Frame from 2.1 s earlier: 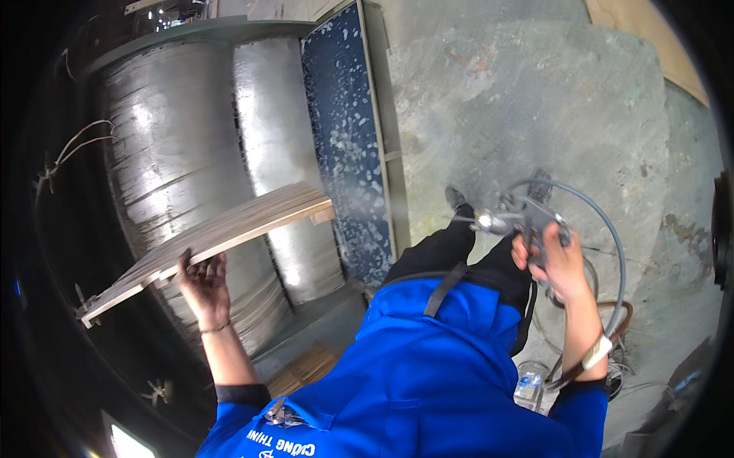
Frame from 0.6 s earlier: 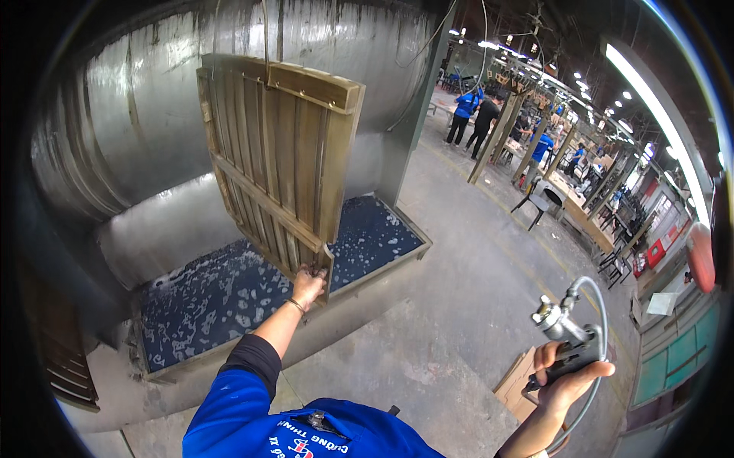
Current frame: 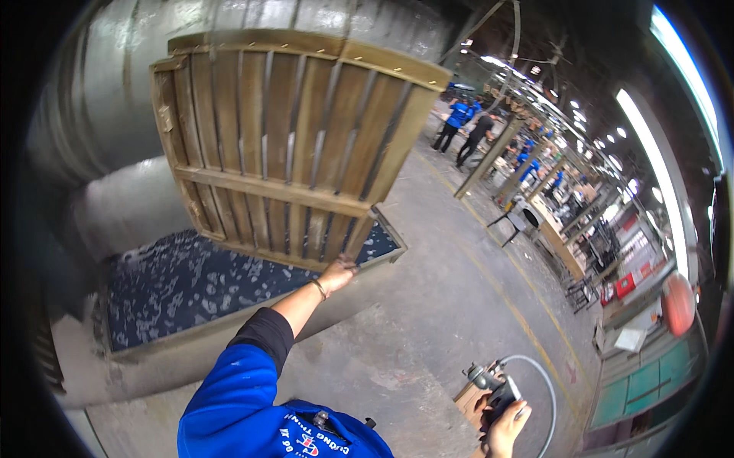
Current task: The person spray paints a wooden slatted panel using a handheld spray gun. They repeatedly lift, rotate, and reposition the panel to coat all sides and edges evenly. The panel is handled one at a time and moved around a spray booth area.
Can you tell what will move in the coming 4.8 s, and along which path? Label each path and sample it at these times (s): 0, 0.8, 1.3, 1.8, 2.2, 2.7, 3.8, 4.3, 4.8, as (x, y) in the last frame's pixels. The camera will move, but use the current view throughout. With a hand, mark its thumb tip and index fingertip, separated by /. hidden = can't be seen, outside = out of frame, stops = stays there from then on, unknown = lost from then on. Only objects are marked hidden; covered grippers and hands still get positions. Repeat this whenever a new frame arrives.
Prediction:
wooden slatted panel: (281, 155) (237, 149) (240, 148) (247, 153) (239, 166) (206, 172) (230, 157) (230, 156) (221, 147)
metal spray gun with hose: (493, 389) (503, 232) (457, 137) (505, 202) (413, 336) (374, 351) (451, 320) (451, 316) (432, 312)
left hand: (357, 269)/(352, 267) (153, 157)/(133, 148) (151, 162)/(130, 153) (134, 125)/(129, 135) (115, 128)/(119, 128) (109, 119)/(119, 118) (101, 129)/(104, 126) (99, 128)/(101, 127) (96, 130)/(97, 128)
right hand: (527, 398)/(514, 400) (546, 223)/(501, 252) (476, 112)/(460, 147) (527, 199)/(509, 217) (440, 341)/(409, 353) (396, 357)/(365, 361) (476, 336)/(440, 331) (460, 324)/(446, 319) (435, 325)/(428, 311)

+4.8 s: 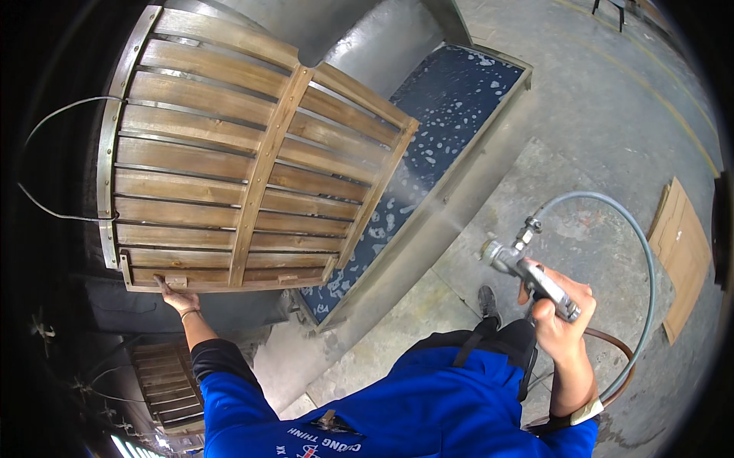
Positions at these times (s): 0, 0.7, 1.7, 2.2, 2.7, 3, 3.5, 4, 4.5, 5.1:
wooden slatted panel: (247, 166) (247, 175) (246, 203) (255, 201) (254, 177) (248, 171) (239, 179) (222, 194) (214, 204) (207, 234)
metal spray gun with hose: (529, 276) (485, 258) (442, 275) (460, 263) (500, 243) (501, 252) (323, 337) (208, 336) (195, 321) (266, 325)
left hand: (156, 281)/(159, 270) (158, 283)/(163, 274) (156, 287)/(163, 277) (158, 278)/(162, 267) (169, 271)/(167, 258) (172, 269)/(173, 255) (174, 268)/(176, 253) (172, 282)/(177, 266) (175, 291)/(176, 280) (160, 315)/(173, 294)
right hand: (523, 314)/(530, 264) (476, 289)/(487, 247) (432, 294)/(442, 268) (454, 272)/(467, 271) (500, 262)/(510, 246) (497, 430)/(527, 191) (298, 451)/(421, 316) (216, 437)/(245, 280) (197, 424)/(229, 288) (286, 357)/(267, 313)

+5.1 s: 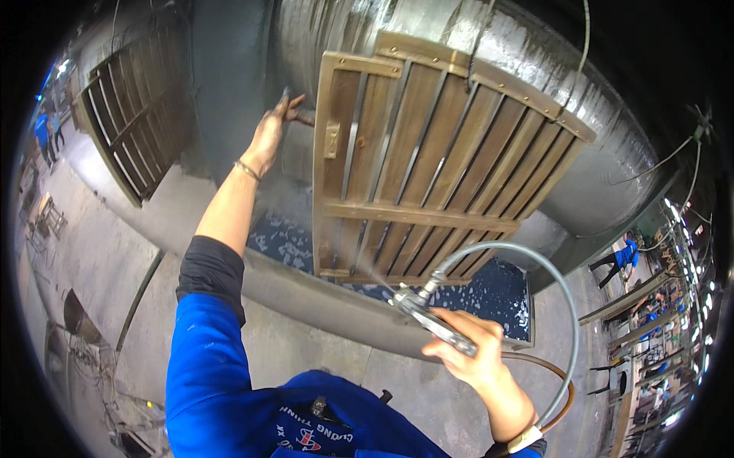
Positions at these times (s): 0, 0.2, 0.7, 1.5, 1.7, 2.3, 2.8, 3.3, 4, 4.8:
wooden slatted panel: (419, 174) (417, 178) (427, 176) (431, 176) (441, 176) (435, 174) (416, 179) (414, 178) (430, 172) (374, 173)
metal spray gun with hose: (431, 321) (399, 337) (609, 305) (605, 326) (623, 337) (609, 351) (608, 336) (607, 302) (565, 360) (591, 316)
left hand: (287, 94)/(312, 111) (284, 99)/(311, 124) (285, 111)/(310, 112) (370, 210)/(369, 183) (401, 227)/(391, 206) (388, 219)/(380, 195) (331, 205)/(323, 155) (321, 209)/(324, 169) (407, 225)/(395, 208) (301, 208)/(293, 156)
right hand: (415, 355)/(437, 314) (386, 355)/(400, 333) (637, 362)/(600, 307) (629, 371)/(602, 323) (638, 399)/(619, 332) (624, 388)/(604, 347) (626, 390)/(597, 337) (627, 337)/(598, 304) (583, 385)/(555, 367) (614, 354)/(581, 316)

